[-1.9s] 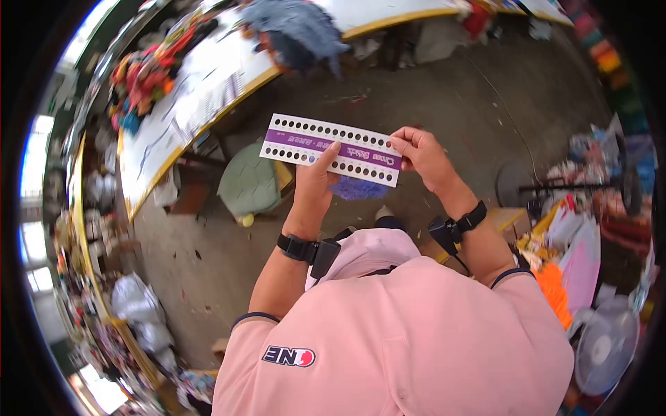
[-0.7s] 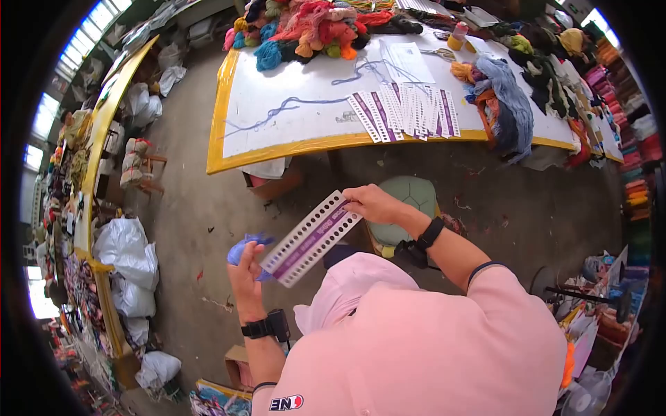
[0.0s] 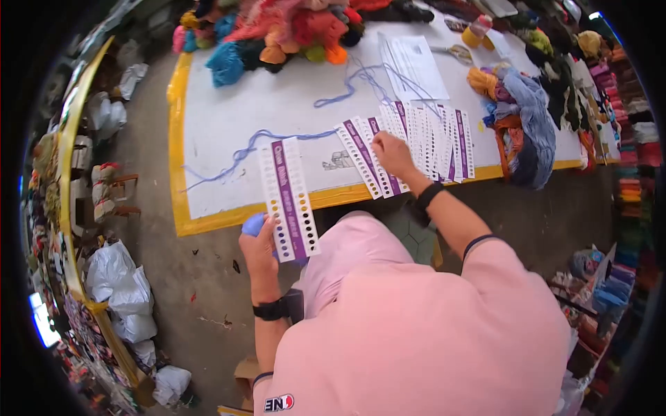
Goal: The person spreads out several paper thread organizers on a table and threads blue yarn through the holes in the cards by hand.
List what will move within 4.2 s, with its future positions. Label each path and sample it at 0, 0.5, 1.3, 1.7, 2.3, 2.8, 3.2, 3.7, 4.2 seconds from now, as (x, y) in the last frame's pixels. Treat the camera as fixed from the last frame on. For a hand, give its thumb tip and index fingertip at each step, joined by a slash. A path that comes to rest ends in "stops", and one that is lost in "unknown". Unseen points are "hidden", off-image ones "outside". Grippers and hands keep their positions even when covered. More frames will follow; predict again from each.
blue yarn skein: (255, 225) (313, 168) (341, 162) (349, 156) (347, 187) (341, 163) (266, 185) (296, 138) (284, 147)
white and purple thread organizer card: (288, 200) (341, 158) (369, 156) (376, 156) (363, 160) stops
stack of thread organizer cards: (416, 146) (410, 139) (439, 142) (439, 140) (429, 144) (428, 140) (428, 139) (419, 144) (419, 144)
left hand: (271, 220)/(270, 217) (328, 164)/(326, 169) (356, 161)/(352, 162) (365, 153)/(365, 157) (353, 163)/(346, 164) (352, 169)/(344, 168) (173, 147)/(167, 127) (294, 120)/(287, 110) (287, 135)/(281, 126)
right hand: (374, 144)/(377, 143) (381, 135)/(388, 133) (389, 139)/(386, 133) (388, 140)/(382, 131) (386, 138)/(380, 129) (379, 152)/(373, 137) (382, 153)/(375, 137) (376, 96)/(374, 91) (315, 99)/(315, 96)

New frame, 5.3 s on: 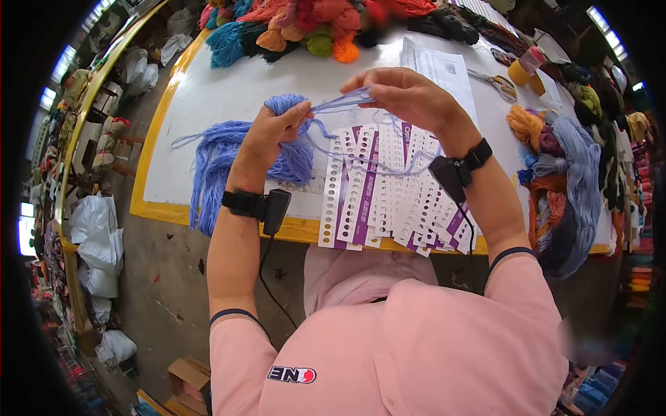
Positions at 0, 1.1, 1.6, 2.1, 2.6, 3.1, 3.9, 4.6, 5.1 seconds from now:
blue yarn skein: (234, 151) (253, 150) (265, 148) (261, 149) (257, 150) (260, 146) (250, 146) (281, 168) (277, 172)
white and purple thread organizer card: (336, 192) (339, 193) (331, 215) (334, 214) (336, 210) (340, 203) (342, 200) (348, 222) (348, 222)
stack of thread organizer cards: (411, 187) (411, 187) (411, 187) (411, 187) (411, 187) (411, 187) (411, 187) (428, 188) (436, 192)
blue yarn strand: (349, 101) (455, 135) (454, 135) (444, 137) (438, 139) (435, 140) (335, 146) (275, 133) (275, 133)
left hand: (307, 104)/(309, 116) (340, 135)/(335, 143) (345, 154)/(337, 160) (347, 153)/(343, 160) (337, 146)/(336, 152) (329, 136)/(334, 141) (294, 128)/(293, 133) (322, 218)/(322, 213) (334, 208)/(326, 201)
right hand: (373, 84)/(360, 92) (366, 141)/(367, 143) (363, 145)/(366, 146) (355, 152)/(354, 149) (356, 157)/(358, 155) (353, 156)/(356, 162) (354, 155)/(355, 163) (369, 253)/(363, 206) (373, 251)/(361, 224)

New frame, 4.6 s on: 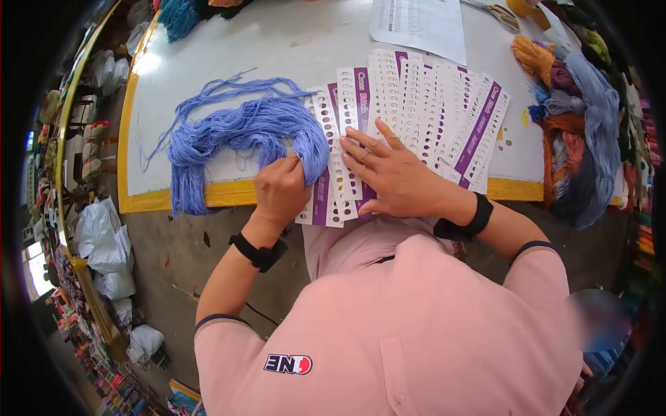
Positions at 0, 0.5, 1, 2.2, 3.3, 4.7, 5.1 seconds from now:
blue yarn skein: (248, 127) (243, 132) (242, 130) (228, 134) (233, 135) (226, 136) (227, 134)
stack of thread organizer cards: (427, 125) (434, 126) (437, 112) stops
white and purple thread organizer card: (361, 125) (357, 139) (346, 135) (350, 151) stops
left hand: (305, 173)/(303, 168) (316, 161)/(306, 153) (316, 161)/(310, 153) (279, 99)/(297, 83) (283, 102)/(310, 90) (302, 120)/(293, 92) (289, 126)/(302, 126)
right hand: (364, 208)/(349, 154) (368, 205)/(349, 176) (353, 199)/(347, 166) (313, 97)/(299, 96) (309, 126)/(308, 127) (318, 116)/(314, 123) (327, 113)/(329, 121)

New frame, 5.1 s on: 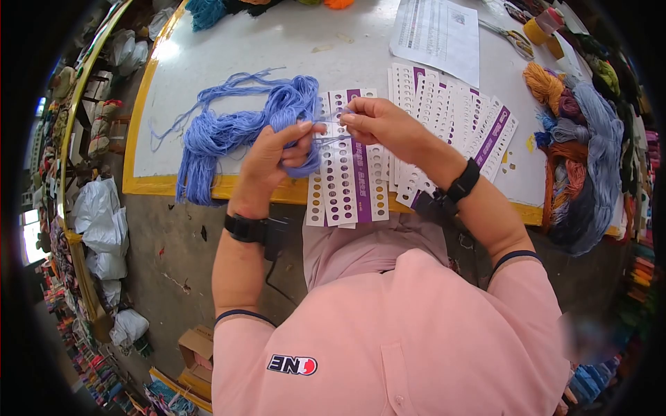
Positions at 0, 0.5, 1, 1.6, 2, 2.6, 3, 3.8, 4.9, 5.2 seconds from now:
blue yarn skein: (246, 127) (211, 123) (212, 115) (230, 100) (231, 98) (234, 104) (230, 101) (219, 116) (258, 120) (259, 119)
stack of thread organizer cards: (447, 127) (447, 127) (447, 127) (447, 127) (447, 127) (447, 127) (447, 127) (447, 127) (446, 149) (448, 151)
white and purple thread organizer card: (360, 161) (360, 161) (360, 161) (362, 157) (364, 157) (361, 159) (363, 160) (364, 163) (343, 153) (343, 153)
blue yarn strand: (333, 125) (374, 57) (468, 94) (464, 94) (460, 95) (450, 95) (445, 100) (300, 99) hidden hidden
left hand: (306, 128)/(319, 129) (124, 128)/(129, 117) (283, 82)/(296, 87) (328, 96)/(332, 94) (330, 101)/(329, 105) (319, 95)/(315, 102) (300, 86)/(308, 92) (179, 79)/(185, 75) (335, 141)/(336, 120) (335, 141)/(336, 120)
right hand: (344, 119)/(344, 127) (493, 41)/(494, 54) (353, 96)/(355, 94) (343, 97)/(344, 98) (347, 97)/(345, 96) (342, 101)/(347, 99) (343, 108)/(348, 108) (344, 112)/(349, 112) (410, 210)/(407, 186) (419, 209)/(420, 180)

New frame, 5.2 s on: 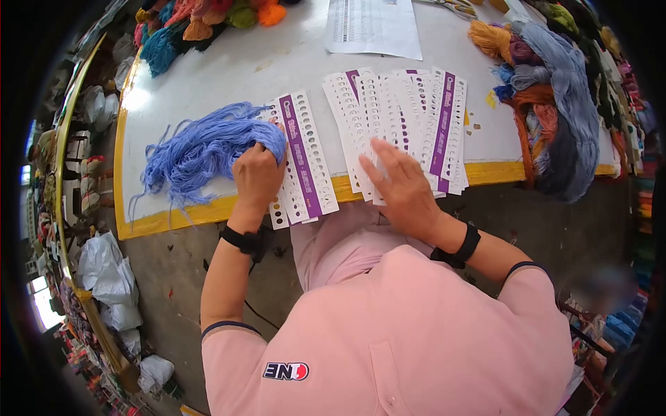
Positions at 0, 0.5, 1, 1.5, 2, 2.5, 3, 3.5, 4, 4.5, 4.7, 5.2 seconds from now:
blue yarn skein: (213, 144) (207, 149) (202, 148) (212, 142) (233, 112) (229, 111) (217, 130) (197, 154) (198, 144) (196, 139) (202, 140) (200, 143)
stack of thread organizer cards: (398, 127) (392, 131) (371, 124) (373, 132) (373, 132) (373, 132) (373, 132) (375, 124) (376, 130) (378, 129) (375, 129) (372, 130)
left hand: (286, 146)/(282, 127) (284, 145)/(275, 140) (285, 146)/(283, 130) (280, 151)/(278, 143) (280, 136)/(285, 116) (274, 137)/(282, 124) (277, 147)/(284, 117) (280, 148)/(278, 130) (274, 140)/(271, 125) (283, 98)/(290, 103) (289, 107)/(290, 108) (293, 107)/(287, 114)
right hand: (379, 190)/(369, 161) (381, 188)/(370, 166) (328, 208)/(320, 164) (451, 227)/(452, 237) (425, 247)/(426, 247) (410, 259)/(412, 259) (415, 240)/(416, 236) (317, 156)/(303, 131) (321, 120)/(310, 95) (317, 118)/(306, 93) (314, 120)/(302, 94) (314, 124)/(301, 97)

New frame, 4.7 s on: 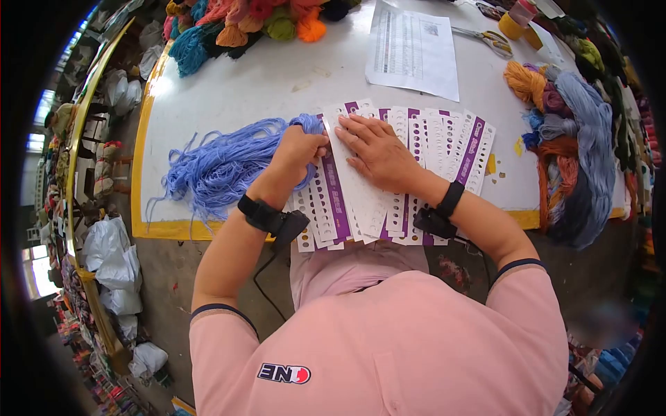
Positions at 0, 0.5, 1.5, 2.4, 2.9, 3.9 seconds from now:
blue yarn skein: (234, 161) (232, 165) (211, 124) (205, 132) (232, 147) (220, 154)
left hand: (326, 139)/(326, 140) (330, 140)/(324, 146) (244, 90)/(265, 85) (102, 87)/(96, 68) (277, 133)/(299, 125) (283, 152)/(289, 134)
right hand: (351, 158)/(341, 130) (351, 162)/(340, 133) (342, 131)/(343, 134) (318, 180)/(319, 177) (288, 143)/(290, 147) (297, 150)/(299, 153)

